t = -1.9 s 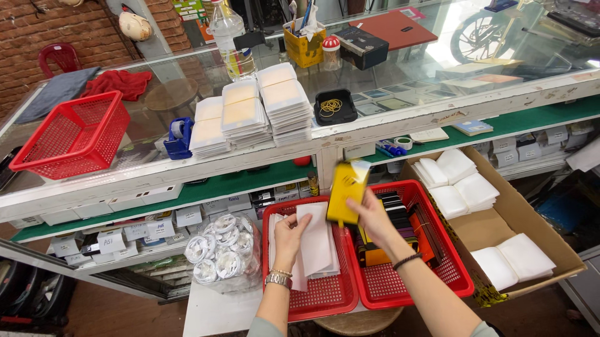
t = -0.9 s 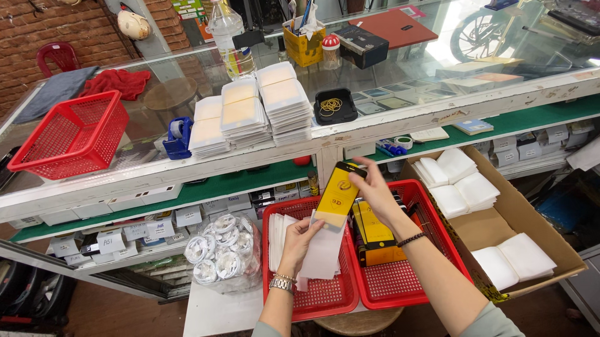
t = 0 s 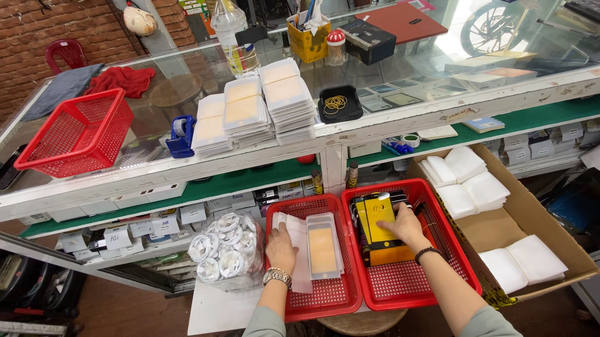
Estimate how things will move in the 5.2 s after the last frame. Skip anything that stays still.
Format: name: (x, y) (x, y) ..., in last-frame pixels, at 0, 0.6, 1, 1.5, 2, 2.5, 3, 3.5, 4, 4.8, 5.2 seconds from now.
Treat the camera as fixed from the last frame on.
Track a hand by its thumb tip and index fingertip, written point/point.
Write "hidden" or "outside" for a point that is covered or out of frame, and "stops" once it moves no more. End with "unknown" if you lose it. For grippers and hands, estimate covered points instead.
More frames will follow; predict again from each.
yellow and black screen protector: (381, 220) (360, 166) (351, 178) (337, 198) (319, 253) (325, 241) (325, 241) hidden hidden hidden hidden
yellow and black screen protector: hidden (371, 224) (371, 224) (371, 224) (371, 224) (370, 218) (391, 212) (357, 169) (343, 187) (330, 240) (321, 247)
translucent white sleeve: (298, 251) (328, 241) (328, 241) (327, 243) (319, 251) (325, 241) (325, 241) hidden hidden hidden hidden
translucent white sleeve: hidden hidden hidden hidden hidden (298, 246) (292, 227) (332, 233) (329, 242) (333, 237) (323, 245)
left hand: (297, 248)/(284, 227) (325, 218)/(328, 220) (326, 219)/(330, 219) (324, 217)/(330, 219) (316, 212)/(319, 219) (295, 237)/(284, 210) (284, 213)/(279, 217) (329, 221)/(331, 218) (324, 219)/(330, 219) (315, 213)/(317, 211) (325, 236)/(304, 233)
right hand: (375, 222)/(394, 207) (362, 172)/(362, 160) (352, 185)/(352, 172) (348, 180)/(349, 164) (339, 225)/(337, 204) (363, 230)/(387, 204) (387, 210)/(397, 205) (359, 175)/(357, 162) (346, 194)/(346, 174) (337, 223)/(339, 195) (332, 234)/(330, 226)

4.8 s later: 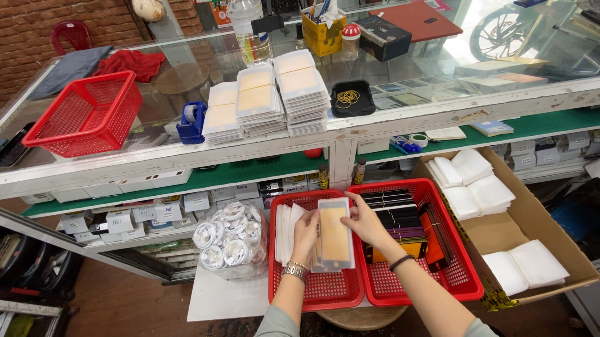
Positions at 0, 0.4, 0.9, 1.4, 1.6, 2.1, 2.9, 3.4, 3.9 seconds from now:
translucent white sleeve: (335, 233) (324, 240) hidden hidden hidden hidden hidden hidden hidden
stack of sleeved screen protectors: (324, 253) (324, 253) (326, 235) (325, 236) (327, 235) (326, 222) (323, 222) (320, 218) (289, 219)
left hand: (319, 207)/(320, 206) (326, 231)/(306, 227) (331, 239)/(299, 228) (330, 230)/(302, 235) (335, 229)/(326, 237) (334, 233)/(328, 224) (331, 225)/(321, 207) (320, 212)/(309, 197) (287, 209)/(283, 204)
right hand: (340, 219)/(343, 191) (334, 229)/(333, 221) (332, 244)/(334, 243) (332, 243)/(333, 242) (332, 242)/(333, 241) (334, 224)/(344, 197) (340, 211)/(334, 206) (330, 216)/(334, 203) (318, 247)/(318, 244)

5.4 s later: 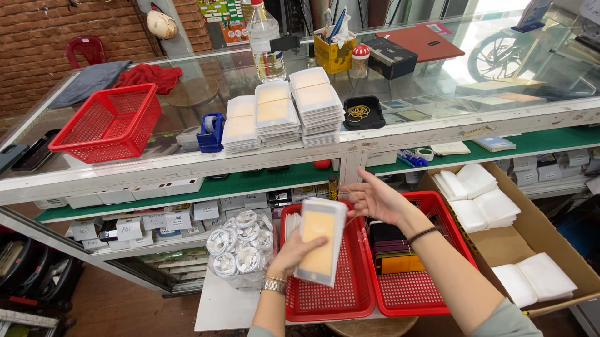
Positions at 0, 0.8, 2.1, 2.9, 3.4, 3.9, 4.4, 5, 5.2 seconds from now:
stack of sleeved screen protectors: (320, 241) (301, 208) (236, 111) stops
yellow rubber band: (346, 214) (299, 204) (236, 107) stops
stack of yellow screen protectors: (401, 264) (401, 264) hidden (399, 264) (399, 265) (384, 239) (350, 236) (315, 249) (322, 244)
left hand: (327, 238)/(323, 221) (294, 208)/(293, 200) (262, 169)/(258, 167) (347, 233)/(340, 223) (380, 260)/(382, 256) (397, 245)/(393, 230) (352, 243)/(358, 239) (302, 234)/(327, 243) (316, 233)/(333, 241)
right hand: (360, 168)/(340, 190) (310, 205)/(308, 194) (306, 188)/(302, 187) (393, 265)/(391, 250) (407, 270)/(399, 253) (386, 231)/(379, 222) (347, 233)/(351, 229) (335, 259)/(337, 261) (336, 254)/(334, 254)

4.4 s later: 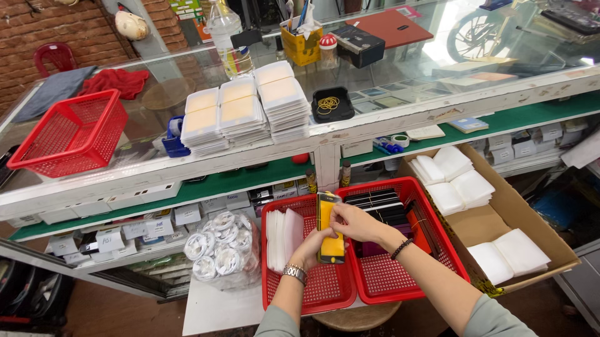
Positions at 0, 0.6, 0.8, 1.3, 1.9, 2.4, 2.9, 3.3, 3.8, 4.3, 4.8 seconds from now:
stack of yellow screen protectors: (330, 228) (294, 244) (302, 238) (366, 211) (364, 220) (363, 226) (371, 216) (384, 187) (374, 199) (374, 199) (373, 216)
translucent white sleeve: hidden hidden hidden hidden (289, 239) (315, 224) (313, 239) stops
left hand: (336, 234)/(342, 230) (285, 230)/(311, 237) (299, 228)/(317, 234) (322, 216)/(313, 210) (283, 238)/(273, 229) (311, 224)/(303, 225) (350, 210)/(333, 196) (367, 206)/(362, 189) (361, 207)/(352, 195) (363, 204)/(352, 189) (349, 201)/(340, 199)
right hand: (330, 225)/(334, 221) (321, 252)/(323, 253) (322, 246)/(320, 247) (367, 208)/(368, 201) (369, 218)/(380, 214) (355, 219)/(368, 213) (367, 205)/(368, 202) (375, 199)/(379, 180) (364, 211)/(370, 194) (365, 214)/(372, 193) (374, 216)/(374, 206)

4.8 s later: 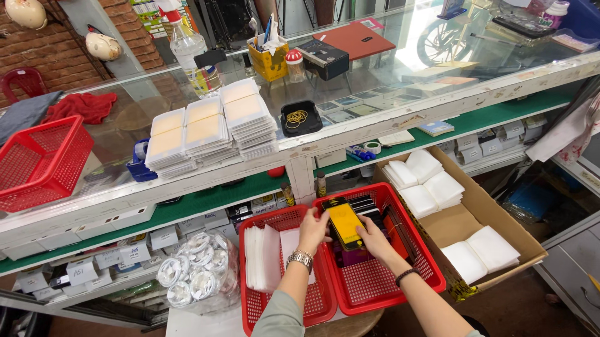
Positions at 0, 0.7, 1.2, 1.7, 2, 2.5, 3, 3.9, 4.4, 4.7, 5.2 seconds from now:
stack of yellow screen protectors: (346, 226) (333, 230) (329, 235) stops
translucent white sleeve: (293, 251) (298, 254) (298, 242) (294, 244) (293, 236) (295, 244) (302, 258) (295, 274) stops
yellow and black screen protector: hidden (338, 227) (357, 217) (310, 229) (329, 184) (314, 189) (303, 221) (296, 275) stops
translucent white sleeve: hidden hidden hidden hidden hidden hidden hidden (265, 255) (287, 239) (289, 240) (291, 244)
yellow and black screen protector: hidden hidden hidden hidden hidden hidden hidden (349, 226) (317, 221) (340, 172) (324, 189)
left hand: (329, 210)/(321, 209) (310, 269)/(284, 253) (308, 241)/(293, 236) (288, 224)/(293, 221) (299, 228)/(301, 229) (302, 233)/(306, 233) (304, 231)/(310, 231) (267, 248)/(258, 238) (289, 219)/(292, 216) (300, 225)/(301, 223) (301, 225)/(306, 224)
right hand: (354, 223)/(354, 213) (337, 232)/(356, 218) (358, 220)/(362, 217) (321, 229)/(320, 225) (339, 193)/(340, 184) (323, 201)/(323, 184) (314, 194)/(311, 182) (345, 227)/(362, 218) (318, 223)/(316, 211) (340, 180)/(340, 168) (324, 196)/(323, 182)

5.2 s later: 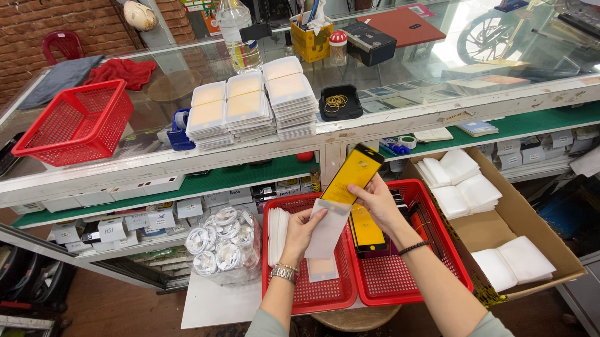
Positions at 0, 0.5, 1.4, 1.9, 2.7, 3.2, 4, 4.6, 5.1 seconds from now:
translucent white sleeve: (326, 228) (325, 242) (321, 250) (321, 250) (321, 250) hidden hidden hidden hidden
yellow and black screen protector: (352, 179) (327, 224) (319, 246) (319, 246) hidden hidden hidden hidden hidden
translucent white sleeve: hidden hidden hidden (287, 230) (326, 230) (326, 235) (325, 237) (327, 242) (321, 246)
yellow and black screen protector: (367, 226) (367, 226) (364, 222) (379, 217) (352, 161) (347, 171) (351, 172) (334, 201) (321, 246)
left hand: (324, 212)/(329, 212) (325, 213)/(329, 215) (310, 225)/(292, 207) (285, 219)/(277, 218) (333, 213)/(334, 209) (329, 210)/(333, 211) (324, 211)/(330, 214) (328, 212)/(334, 215) (319, 214)/(302, 205)
right hand: (352, 186)/(351, 172) (344, 199)/(341, 194) (356, 228)/(378, 210) (384, 207)/(388, 209) (357, 171)/(361, 161) (352, 181)/(358, 165) (355, 182)/(360, 158) (344, 178)/(344, 167) (361, 223)/(380, 203)

